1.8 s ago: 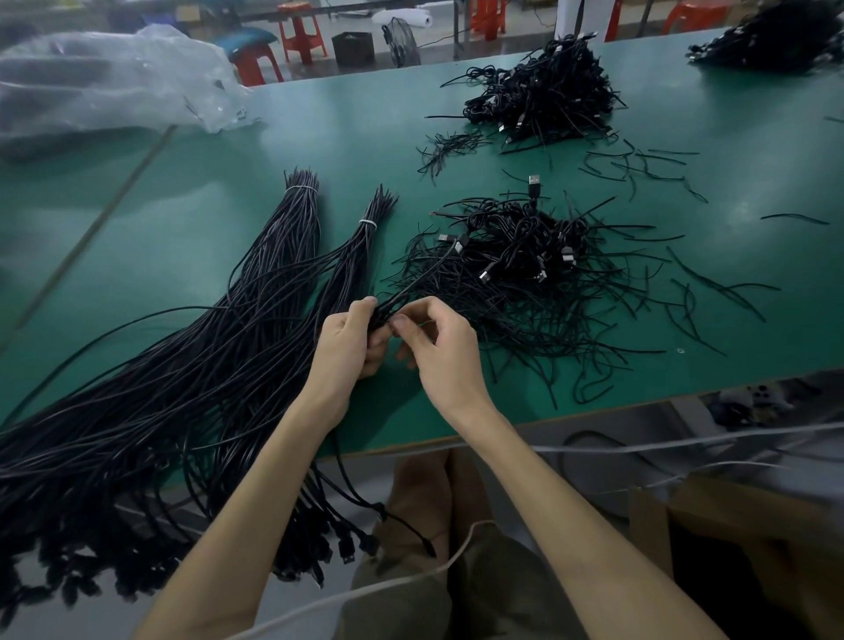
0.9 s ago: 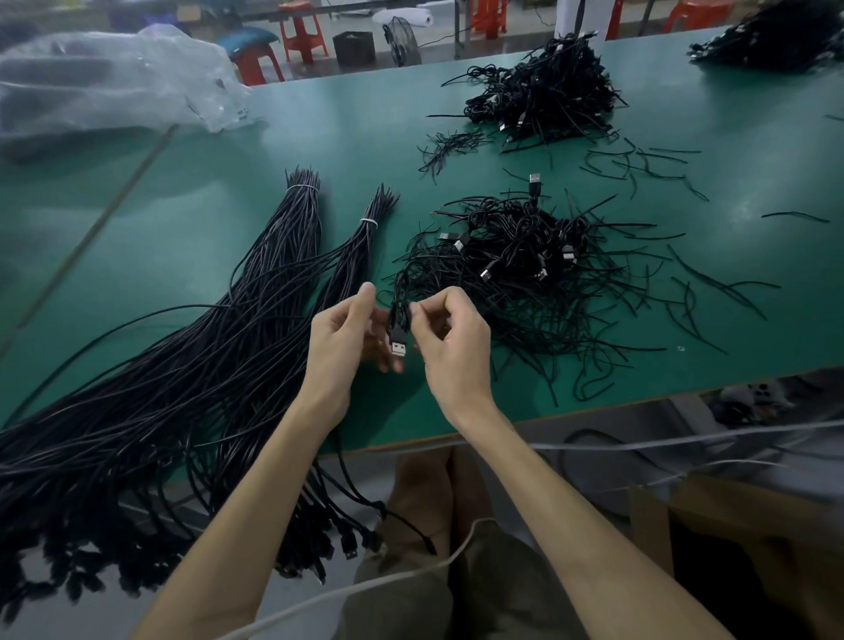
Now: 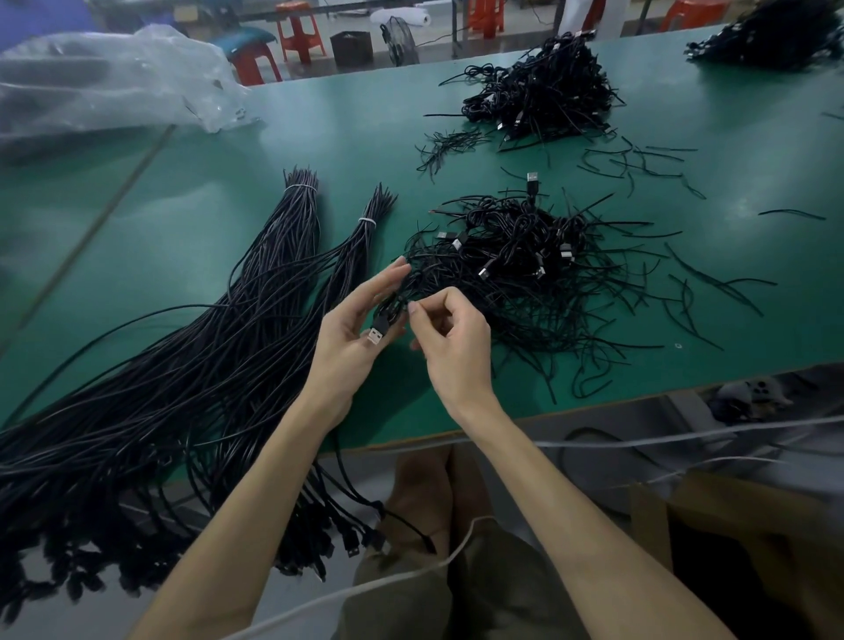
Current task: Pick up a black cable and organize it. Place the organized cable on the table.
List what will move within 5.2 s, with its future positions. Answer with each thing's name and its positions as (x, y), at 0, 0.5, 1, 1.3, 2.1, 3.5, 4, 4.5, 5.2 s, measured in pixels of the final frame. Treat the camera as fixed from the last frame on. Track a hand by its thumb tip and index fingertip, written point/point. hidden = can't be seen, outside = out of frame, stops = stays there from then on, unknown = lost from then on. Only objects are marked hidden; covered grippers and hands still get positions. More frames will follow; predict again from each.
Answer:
black USB cable: (392, 310) (397, 290) (387, 310) (390, 313) (395, 293) (425, 243) (503, 217) hidden hidden
black USB cable: hidden hidden hidden hidden hidden hidden hidden (366, 366) (379, 338)
left hand: (392, 330)/(405, 272) (404, 307)/(409, 289) (395, 276)/(382, 285) (377, 308)/(405, 278) (394, 288)/(396, 297) (337, 321)/(305, 311) (343, 311)/(321, 318) (417, 310)/(402, 322) (357, 280)/(342, 275)
right hand: (414, 303)/(418, 321) (419, 304)/(422, 321) (408, 310)/(412, 325) (416, 305)/(421, 323) (415, 302)/(420, 319) (451, 243)/(449, 255) (520, 209)/(510, 217) (423, 321)/(392, 319) (372, 288)/(359, 301)

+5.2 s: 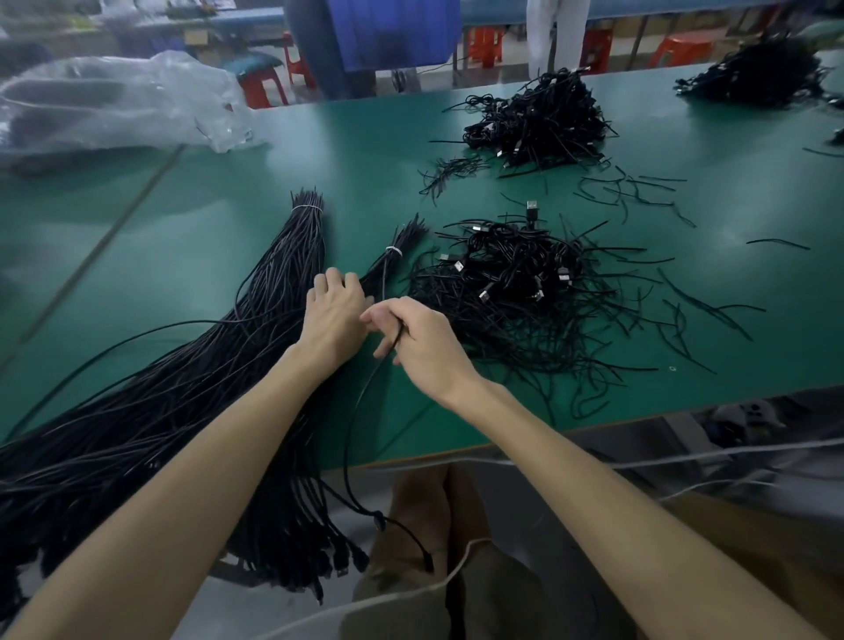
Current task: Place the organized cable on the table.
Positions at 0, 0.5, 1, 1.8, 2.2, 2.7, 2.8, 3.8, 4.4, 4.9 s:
black USB cable: (384, 356) (401, 354) (445, 324) (377, 320) (450, 325) (424, 309) (426, 318) (448, 356) (430, 353) (417, 344)
left hand: (362, 299)/(347, 293) (332, 283)/(324, 278) (412, 308)/(424, 372) (342, 244)/(357, 245) (417, 334)/(434, 329) (337, 268)/(387, 278) (351, 275)/(389, 280) (448, 423)/(418, 469) (421, 338)/(426, 299) (390, 271)/(454, 272)
right hand: (379, 308)/(365, 320) (389, 304)/(372, 323) (465, 269)/(431, 287) (405, 373)/(392, 405) (467, 283)/(444, 292) (449, 310)/(431, 313) (443, 317)/(425, 320) (462, 325)/(447, 351) (477, 325)/(463, 347) (466, 328)/(458, 349)

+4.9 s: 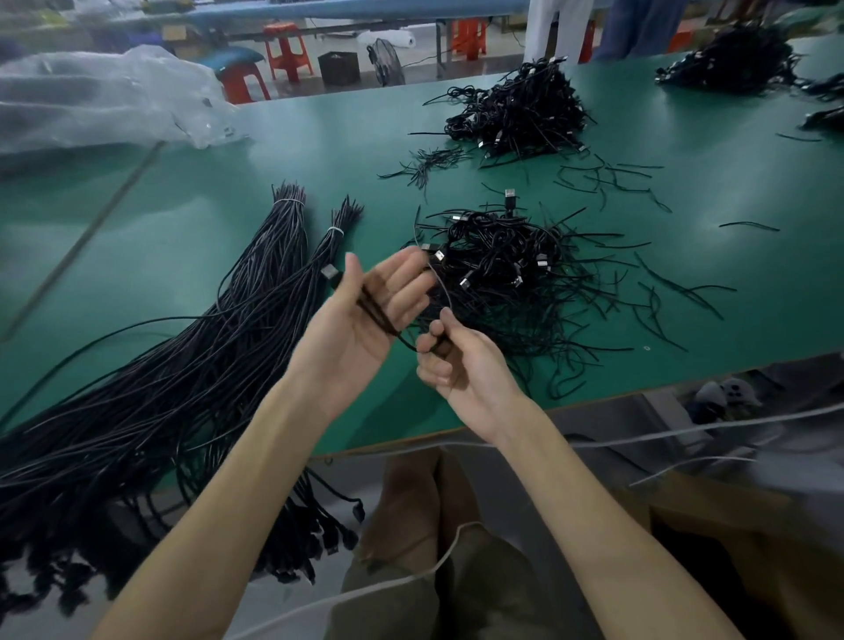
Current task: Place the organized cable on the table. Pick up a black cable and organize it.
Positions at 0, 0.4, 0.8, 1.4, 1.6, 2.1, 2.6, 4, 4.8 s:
black USB cable: (393, 330) (401, 352) (379, 326) (386, 321) (378, 323) (364, 315) (370, 358) (378, 321) (310, 303)
left hand: (363, 258)/(425, 257) (428, 361)/(407, 414) (398, 333)/(371, 359) (386, 291)/(398, 298) (370, 285)/(399, 289) (358, 279)/(395, 272) (413, 349)/(396, 413) (361, 286)/(391, 285) (284, 272)/(260, 275)
right hand: (442, 313)/(434, 334) (444, 306)/(437, 337) (453, 307)/(443, 335) (447, 308)/(439, 336) (447, 309)/(438, 337) (448, 308)/(437, 336) (440, 308)/(433, 338) (430, 315)/(416, 324) (418, 327)/(416, 320)

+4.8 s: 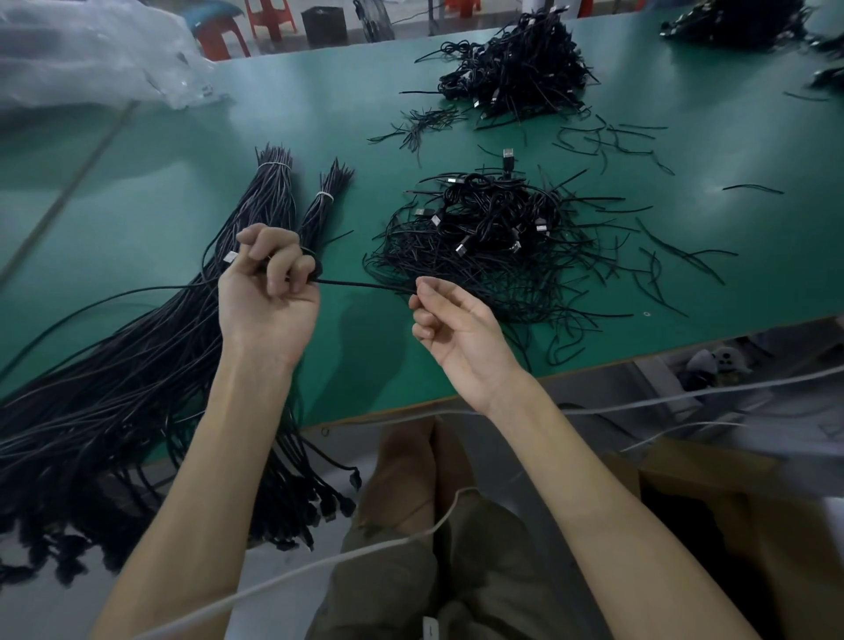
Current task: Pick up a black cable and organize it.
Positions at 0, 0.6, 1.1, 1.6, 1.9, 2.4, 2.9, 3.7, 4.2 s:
black USB cable: (306, 271) (322, 277) (370, 289) (374, 284) (375, 283) (382, 287) (377, 291) (381, 298) (394, 306)
left hand: (277, 238)/(252, 240) (298, 235)/(285, 245) (354, 238)/(358, 265) (382, 277)/(421, 275) (386, 276)/(421, 278) (400, 289)/(430, 295) (403, 296)/(427, 301) (390, 301)/(425, 309) (385, 307)/(396, 302)
right hand: (419, 296)/(417, 289) (447, 260)/(467, 246) (359, 308)/(375, 262) (372, 304)/(377, 280) (371, 305)/(375, 278) (382, 320)/(379, 280) (374, 324)/(375, 284) (374, 324)/(375, 286) (382, 314)/(383, 272)

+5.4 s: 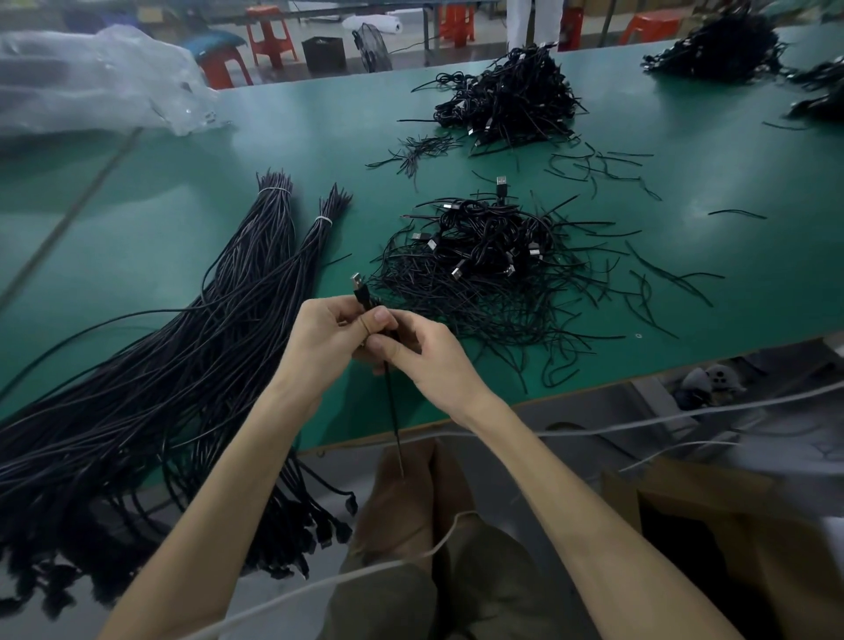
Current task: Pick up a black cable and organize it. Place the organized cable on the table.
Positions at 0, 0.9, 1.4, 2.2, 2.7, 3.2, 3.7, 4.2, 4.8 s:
black USB cable: (374, 323) (374, 338) (364, 342) (380, 294) (356, 282) (356, 284) (360, 284) stops
black twist tie: hidden hidden hidden hidden hidden hidden hidden (451, 286) (395, 285)
left hand: (383, 312)/(388, 326) (372, 332)/(365, 325) (362, 327)/(356, 328) (377, 300)/(362, 336) (351, 290)/(359, 324) (352, 294)/(361, 331) (357, 294)/(362, 333) stops
right hand: (371, 338)/(371, 320) (369, 351)/(361, 339) (369, 355)/(359, 349) (407, 299)/(395, 266) (440, 301)/(449, 299) (452, 292)/(461, 295) (448, 286)/(455, 295) (455, 279)/(455, 283) (406, 276)/(408, 277)

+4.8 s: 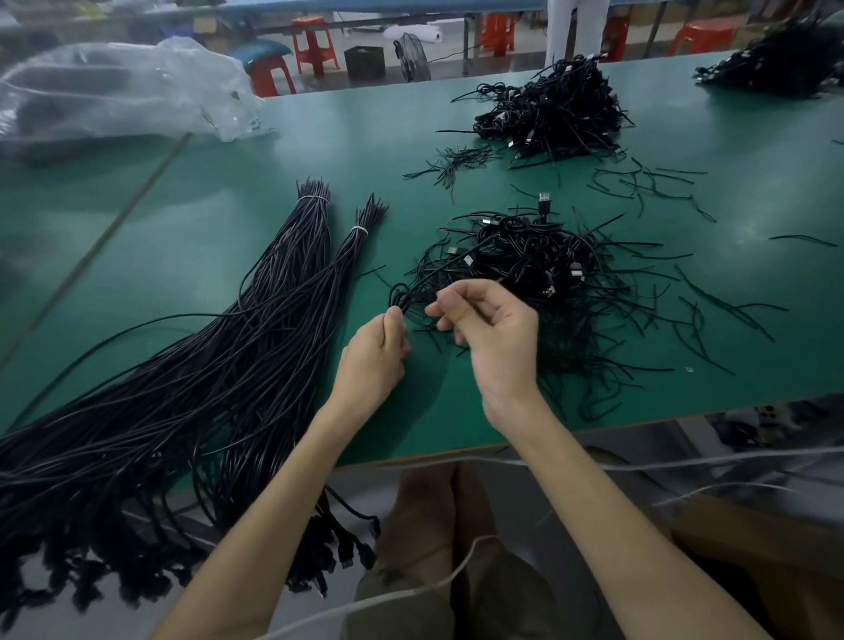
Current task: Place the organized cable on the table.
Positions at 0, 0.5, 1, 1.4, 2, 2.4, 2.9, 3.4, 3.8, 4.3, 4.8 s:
black USB cable: (400, 298) (400, 298) (386, 295) (391, 297) (400, 300) (403, 314) (414, 321) (402, 323) (396, 317) (396, 319) (400, 324)
black twist tie: (430, 303) (420, 320) (431, 327) (427, 324) (413, 323) (407, 328) (403, 323) (410, 331) (405, 329) (407, 326) (413, 327)
left hand: (394, 306)/(398, 348) (396, 306)/(398, 348) (380, 303)/(390, 339) (386, 304)/(391, 343) (394, 307)/(387, 348) (390, 320)/(385, 348) (400, 325)/(407, 347) (392, 318)/(400, 349) (386, 317)/(389, 347) (387, 319)/(390, 348) (386, 306)/(397, 348)
right hand: (442, 295)/(444, 296) (435, 312)/(433, 318) (455, 306)/(453, 311) (450, 303)/(476, 277) (418, 322)/(421, 317) (406, 329)/(409, 305) (394, 326)/(389, 313) (394, 333)/(402, 320) (394, 332)/(404, 320) (405, 329)/(408, 336) (411, 324)/(416, 336)

